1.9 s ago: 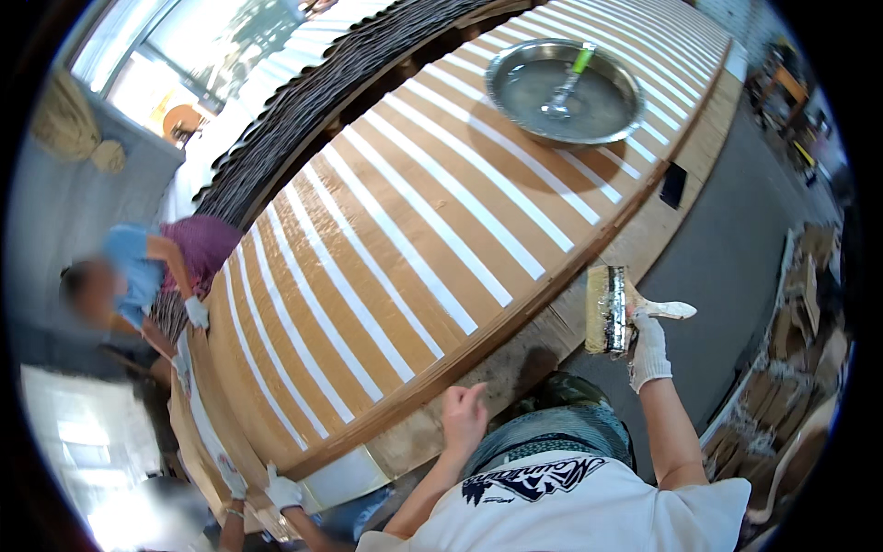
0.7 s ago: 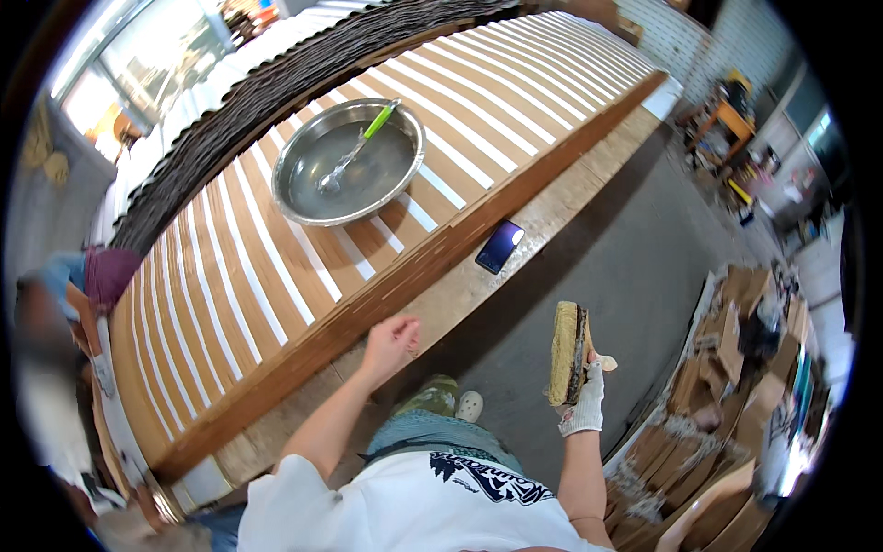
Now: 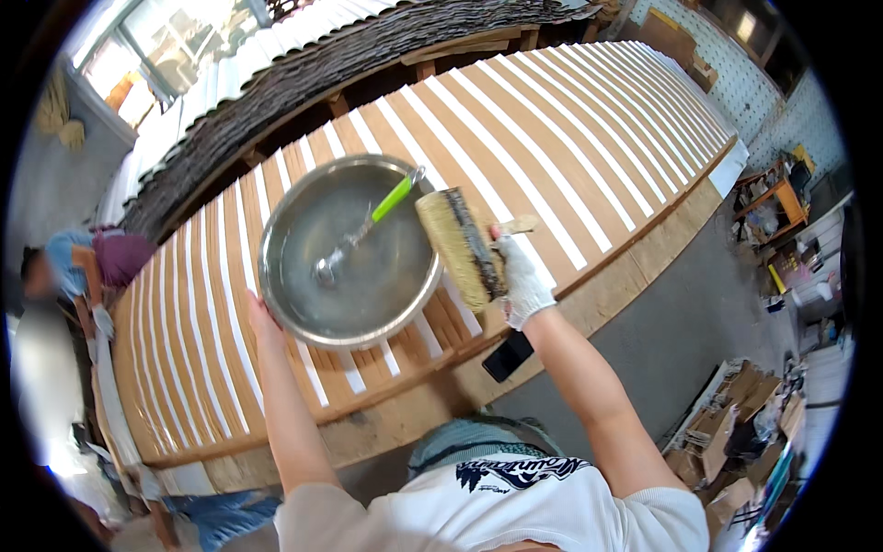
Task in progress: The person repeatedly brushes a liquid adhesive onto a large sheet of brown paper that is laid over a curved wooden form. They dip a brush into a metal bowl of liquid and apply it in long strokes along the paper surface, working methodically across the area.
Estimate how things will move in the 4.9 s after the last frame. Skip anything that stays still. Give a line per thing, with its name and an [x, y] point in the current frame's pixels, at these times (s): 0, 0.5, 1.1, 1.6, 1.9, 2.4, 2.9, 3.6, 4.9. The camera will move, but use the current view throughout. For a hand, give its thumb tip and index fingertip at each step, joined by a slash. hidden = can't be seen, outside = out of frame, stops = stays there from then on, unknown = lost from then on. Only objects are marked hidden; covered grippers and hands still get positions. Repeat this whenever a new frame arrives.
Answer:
wide wooden-handled brush: [469, 247] [463, 198] [610, 106] [670, 124] [687, 114] [647, 127] [648, 123] [608, 91] [243, 340]
metal bowl with green-handled ladle: [353, 251] [371, 246] [564, 132] [639, 112] stops
left hand: [248, 290]/[272, 287] [244, 290]/[272, 287] [437, 171]/[463, 176] [579, 122]/[595, 132] [588, 139]/[590, 148] [628, 236]/[631, 243] [622, 302]/[625, 316] [569, 467]/[579, 476] [281, 494]/[272, 487]
right hand: [498, 225]/[475, 233] [457, 193]/[440, 197] [621, 106]/[607, 109] [687, 120]/[678, 120] [700, 111]/[690, 111] [651, 132]/[662, 136] [652, 123]/[643, 120] [609, 86]/[606, 91] [237, 329]/[248, 334]

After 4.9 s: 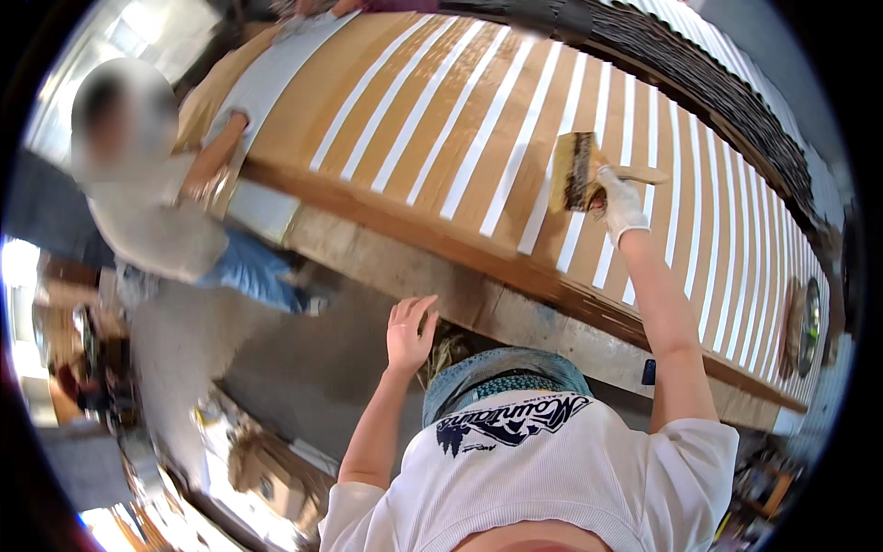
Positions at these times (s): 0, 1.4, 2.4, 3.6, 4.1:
wide wooden-handled brush: [588, 172] [522, 49] [452, 206] [551, 85] hidden
left hand: [436, 316]/[434, 301] [405, 273]/[430, 249] [396, 223]/[397, 199] [437, 248]/[388, 218] [431, 253]/[385, 223]
right hand: [601, 163]/[596, 174] [525, 54]/[532, 50] [457, 216]/[450, 205] [561, 92]/[570, 84] [570, 59]/[576, 54]

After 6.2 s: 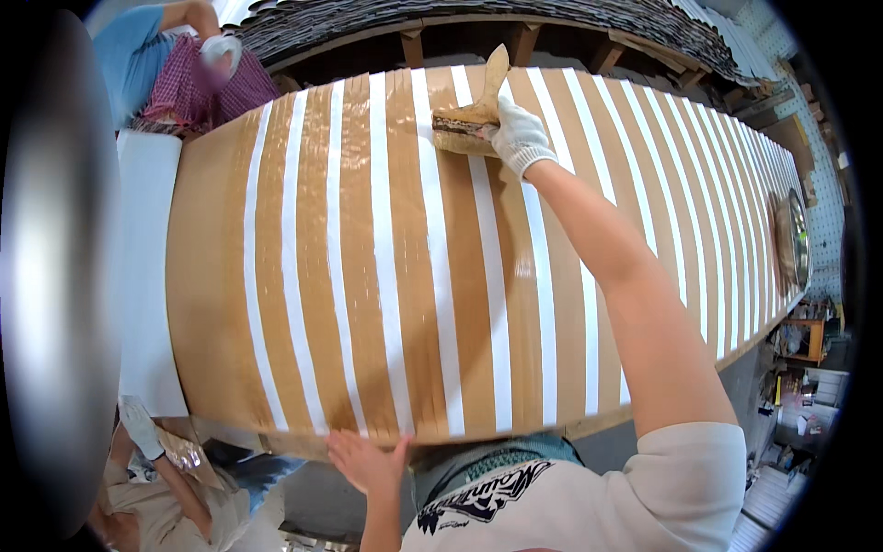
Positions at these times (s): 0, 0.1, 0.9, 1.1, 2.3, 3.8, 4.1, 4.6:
wide wooden-handled brush: [472, 121] [464, 91] [460, 63] [400, 53] [301, 69] [447, 133] [512, 129] [473, 193]
left hand: [410, 439]/[341, 433] [411, 442]/[342, 438] [412, 447]/[351, 439] [413, 439]/[352, 438] [426, 446]/[367, 444] [420, 436]/[351, 431] stops
right hand: [482, 131]/[500, 113] [477, 98]/[493, 82] [463, 66]/[474, 50] [409, 60]/[409, 45] [292, 75]/[310, 69] [441, 121]/[459, 120] [496, 114]/[512, 125] [467, 191]/[482, 174]

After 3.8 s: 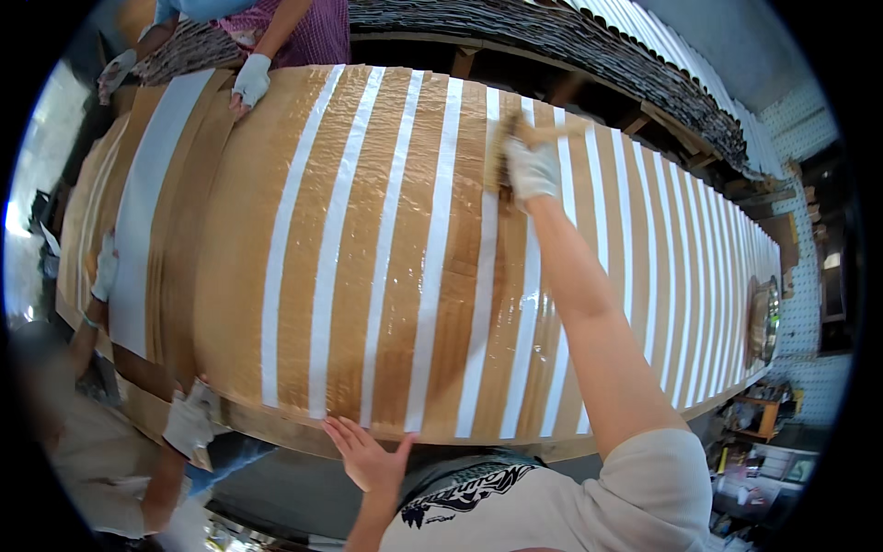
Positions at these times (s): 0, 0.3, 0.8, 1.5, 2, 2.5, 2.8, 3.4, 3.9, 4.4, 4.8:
wide wooden-handled brush: [513, 152] [574, 167] [530, 211] [520, 288] [416, 271] [560, 264] [655, 315] [696, 343] [661, 309] [444, 345] [572, 374]
left hand: [416, 436]/[344, 420] [417, 432]/[347, 416] [416, 430]/[344, 414] [384, 439]/[342, 409] [368, 443]/[343, 407] [362, 444]/[339, 409] [356, 447]/[336, 409] [352, 440]/[327, 403] [367, 435]/[338, 401] [349, 441]/[337, 406] [355, 444]/[352, 417]
right hand: [515, 140]/[524, 144] [567, 150]/[572, 164] [529, 207]/[540, 197] [525, 281]/[533, 270] [421, 275]/[448, 269] [559, 261]/[575, 243] [654, 311]/[665, 298] [694, 339]/[701, 330] [655, 310]/[670, 287] [444, 354]/[467, 320] [553, 372]/[581, 349]

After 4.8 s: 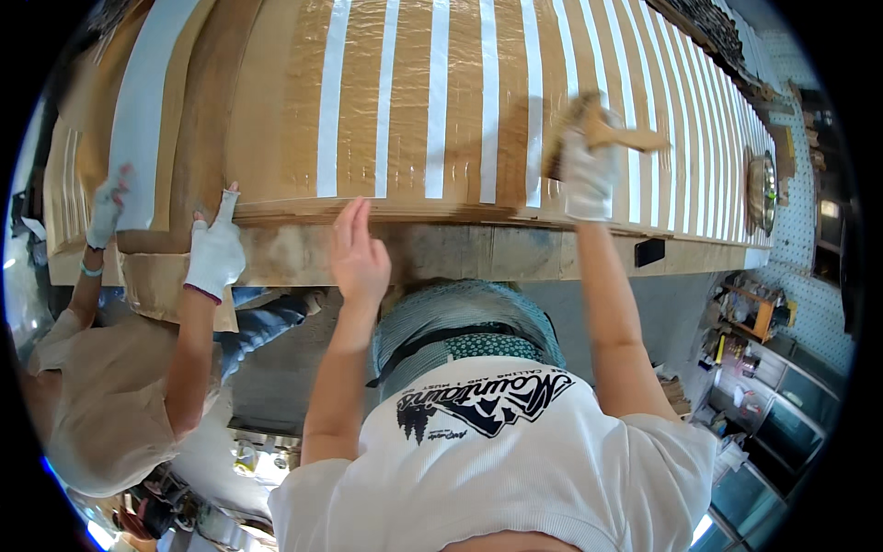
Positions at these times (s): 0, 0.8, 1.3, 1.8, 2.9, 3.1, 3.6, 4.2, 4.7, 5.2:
wide wooden-handled brush: [586, 135] [648, 175] [700, 194] [732, 243] [777, 202] [763, 191] [762, 200] [763, 168] [656, 104] [563, 4]
left hand: [368, 239]/[362, 200] [363, 229]/[354, 194] [547, 265]/[546, 269] [593, 277]/[583, 295] [694, 251]/[689, 273] [690, 258]/[685, 280] [684, 260]/[675, 273] [631, 267]/[628, 259] [566, 236]/[573, 209] [542, 264]/[559, 230]
right hand: [567, 130]/[590, 111] [647, 175]/[663, 164] [703, 195]/[703, 187] [738, 245]/[734, 237] [782, 205]/[780, 200] [767, 190]/[766, 187] [767, 197]/[764, 197] [774, 174]/[766, 167] [675, 108]/[665, 92] [575, 9]/[584, 2]

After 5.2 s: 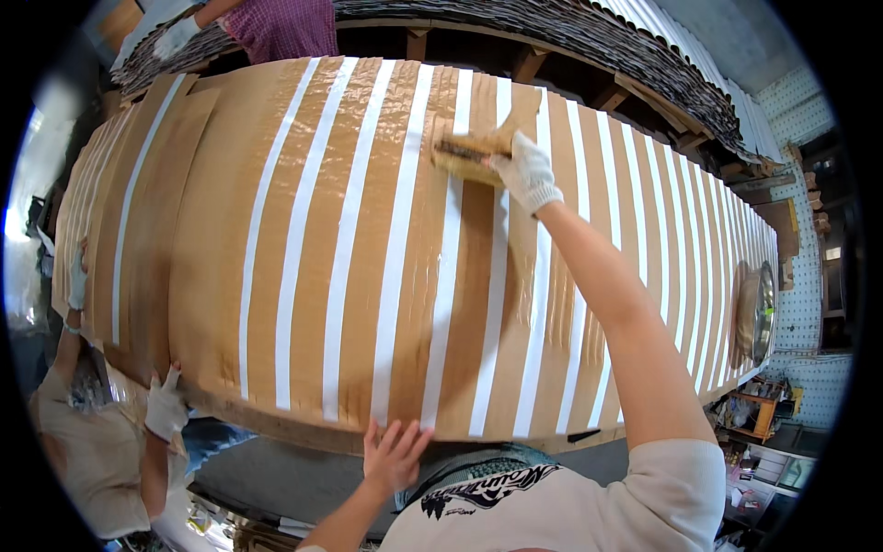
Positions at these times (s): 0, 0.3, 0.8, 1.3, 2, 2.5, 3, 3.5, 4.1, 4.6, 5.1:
wide wooden-handled brush: [477, 152] [487, 75] [468, 74] [455, 388] [445, 366] [473, 411] [534, 188] [541, 257] [543, 351] [528, 384] [549, 342]
left hand: [413, 460]/[432, 434] [413, 465]/[428, 443] [411, 467]/[430, 444] [410, 460]/[430, 429] [367, 431]/[367, 407] [415, 424]/[365, 408] [428, 435]/[360, 421] [425, 440]/[362, 422] [429, 423]/[370, 417] [428, 417]/[378, 417] [433, 423]/[370, 414]
right hand: [491, 157]/[507, 143] [494, 81]/[509, 73] [473, 85]/[485, 73] [474, 383]/[454, 364] [456, 388]/[443, 371] [492, 413]/[490, 396] [546, 196]/[563, 185] [542, 136]/[545, 126] [546, 366]/[542, 353] [541, 395]/[537, 386] [562, 354]/[581, 339]

